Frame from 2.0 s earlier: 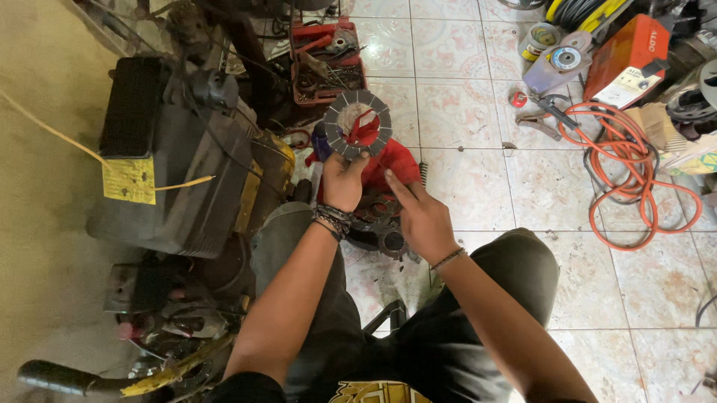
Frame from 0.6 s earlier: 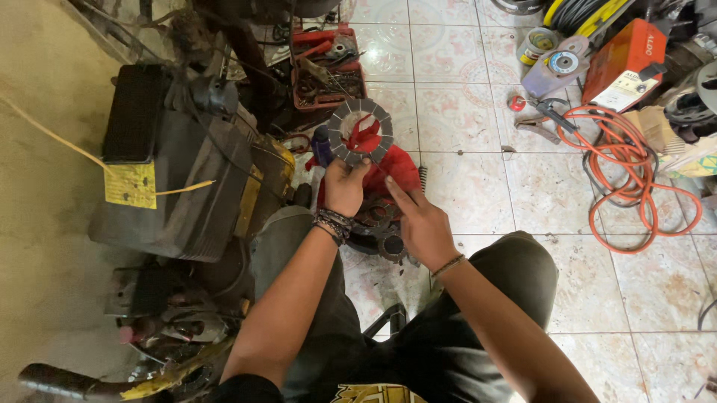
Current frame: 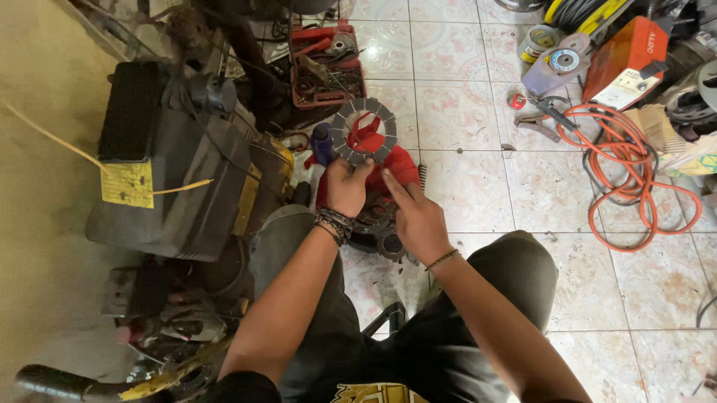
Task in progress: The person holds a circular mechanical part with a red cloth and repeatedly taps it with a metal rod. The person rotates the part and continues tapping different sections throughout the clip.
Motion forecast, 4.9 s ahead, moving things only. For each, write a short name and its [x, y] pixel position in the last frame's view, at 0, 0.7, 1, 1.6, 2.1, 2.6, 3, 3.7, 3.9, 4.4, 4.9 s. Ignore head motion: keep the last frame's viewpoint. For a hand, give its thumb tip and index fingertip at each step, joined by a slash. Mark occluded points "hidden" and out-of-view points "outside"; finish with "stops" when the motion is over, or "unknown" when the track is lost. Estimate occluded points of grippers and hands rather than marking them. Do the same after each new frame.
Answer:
grey segmented clutch plate ring: [364, 130] [357, 127] [355, 127] [362, 129] [366, 131] [367, 132] [365, 132] [356, 129] [366, 131] [362, 132] [346, 118]
thin metal hacksaw blade: [382, 167] [386, 174] [383, 172] [382, 168] [379, 164] [381, 164] [381, 164] [385, 172] [380, 163] [378, 164] [405, 156]
left hand: [368, 161]/[373, 158] [358, 161]/[362, 158] [358, 160]/[362, 156] [368, 160]/[372, 152] [376, 155]/[378, 151] [375, 161]/[379, 152] [371, 164]/[374, 160] [361, 154]/[364, 166] [369, 164]/[373, 167] [367, 162]/[361, 182] [351, 147]/[356, 152]
right hand: [404, 206]/[383, 173] [410, 214]/[389, 180] [407, 211]/[386, 178] [404, 207]/[382, 174] [402, 201]/[380, 167] [402, 200]/[382, 167] [402, 202]/[381, 168] [409, 210]/[387, 177] [402, 200]/[381, 165] [402, 201]/[380, 168] [427, 200]/[411, 166]

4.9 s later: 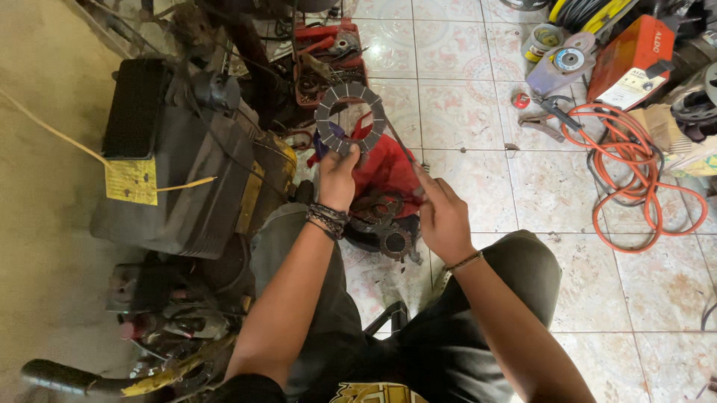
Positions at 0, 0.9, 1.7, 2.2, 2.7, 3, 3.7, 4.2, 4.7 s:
grey segmented clutch plate ring: [350, 118] [361, 120] [359, 121] [363, 122] [358, 119] [358, 120] [363, 123] stops
thin metal hacksaw blade: [409, 156] [394, 168] [392, 173] stops
left hand: [355, 146]/[359, 152] [357, 154]/[363, 171] [357, 149]/[349, 175] [357, 153]/[362, 175] [355, 150]/[351, 174] [353, 148]/[347, 176] [363, 152]/[358, 174] stops
right hand: [430, 200]/[415, 166] [418, 208]/[399, 176] [418, 212]/[397, 180] stops

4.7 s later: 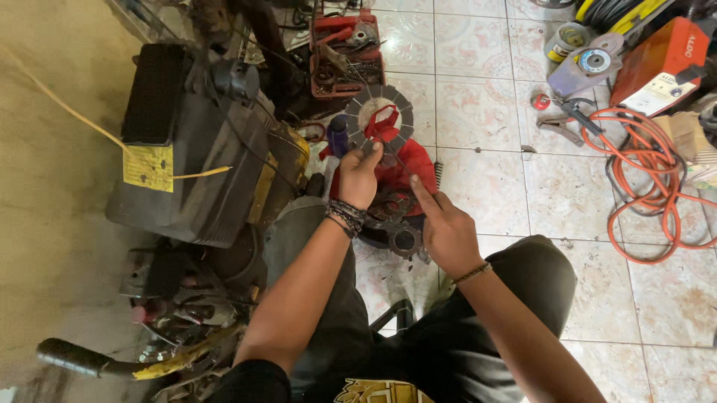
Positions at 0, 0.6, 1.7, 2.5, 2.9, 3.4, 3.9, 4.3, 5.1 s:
thin metal hacksaw blade: [409, 172] [407, 170] [403, 165] [406, 170] [401, 167] [406, 170] [408, 176] [400, 171] [427, 168]
left hand: [379, 146]/[374, 170] [376, 145]/[370, 170] [381, 151]/[373, 172] [378, 150]/[377, 174] [381, 150]/[376, 175] [376, 148]/[370, 170] [372, 145]/[370, 165] [363, 145]/[364, 163] [378, 148]/[375, 175]
right hand: [432, 214]/[413, 179] [429, 211]/[410, 176] [422, 206]/[403, 171] [427, 214]/[408, 177] [423, 208]/[402, 173] [429, 211]/[408, 176] [434, 214]/[410, 180] [424, 209]/[402, 176] [448, 199]/[430, 173]

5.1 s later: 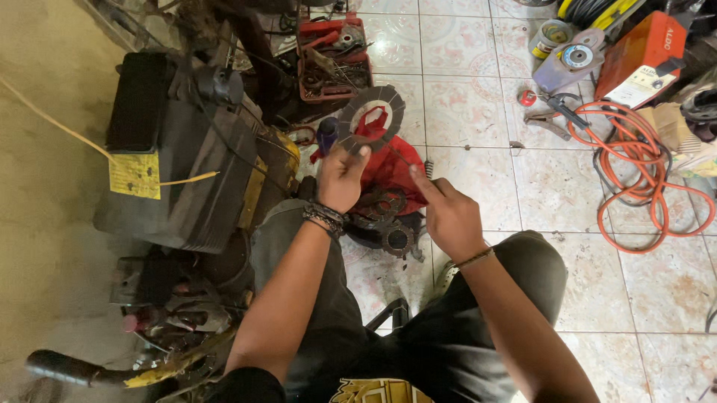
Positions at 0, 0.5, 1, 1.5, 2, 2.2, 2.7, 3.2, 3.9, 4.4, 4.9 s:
grey segmented clutch plate ring: [371, 120] [383, 124] [404, 160] [367, 136] [351, 127] [351, 128] [354, 129] [318, 119] [401, 165] [402, 134] [365, 113]
thin metal hacksaw blade: [410, 166] [446, 147] [447, 137] [426, 143] [393, 156] [393, 157] [391, 154] [383, 166] [441, 155] [456, 150] [393, 171]
left hand: [362, 147]/[360, 175] [392, 152]/[397, 168] [412, 177]/[419, 167] [376, 162]/[375, 157] [361, 165]/[360, 163] [353, 162]/[354, 163] [370, 148]/[368, 151] [345, 132]/[314, 146] [398, 185]/[400, 177] [396, 159]/[388, 178] [357, 142]/[364, 157]
right hand: [433, 195]/[413, 170] [437, 169]/[456, 138] [437, 158]/[461, 125] [429, 171]/[431, 137] [407, 189]/[396, 159] [411, 192]/[396, 162] [412, 193]/[393, 159] [412, 204]/[387, 173] [430, 174]/[451, 142] [449, 174]/[468, 143] [419, 214]/[400, 179]

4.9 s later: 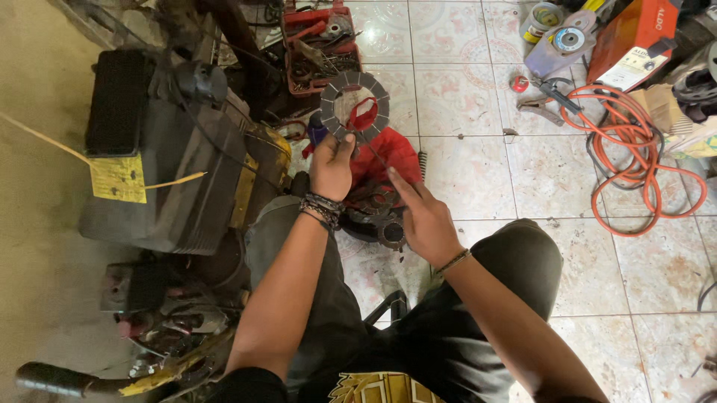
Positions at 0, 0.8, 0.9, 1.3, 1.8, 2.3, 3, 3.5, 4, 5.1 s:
grey segmented clutch plate ring: [354, 106] [351, 111] [361, 116] [353, 114] [319, 102] [331, 99] [332, 100] [334, 102] stops
left hand: [347, 136]/[355, 152] [346, 140]/[348, 161] [357, 137]/[363, 164] [344, 140]/[349, 164] [309, 133]/[320, 151] [324, 134]/[333, 143] [326, 133]/[337, 142] [328, 132]/[339, 141] [327, 133]/[337, 143] [334, 137]/[343, 146]

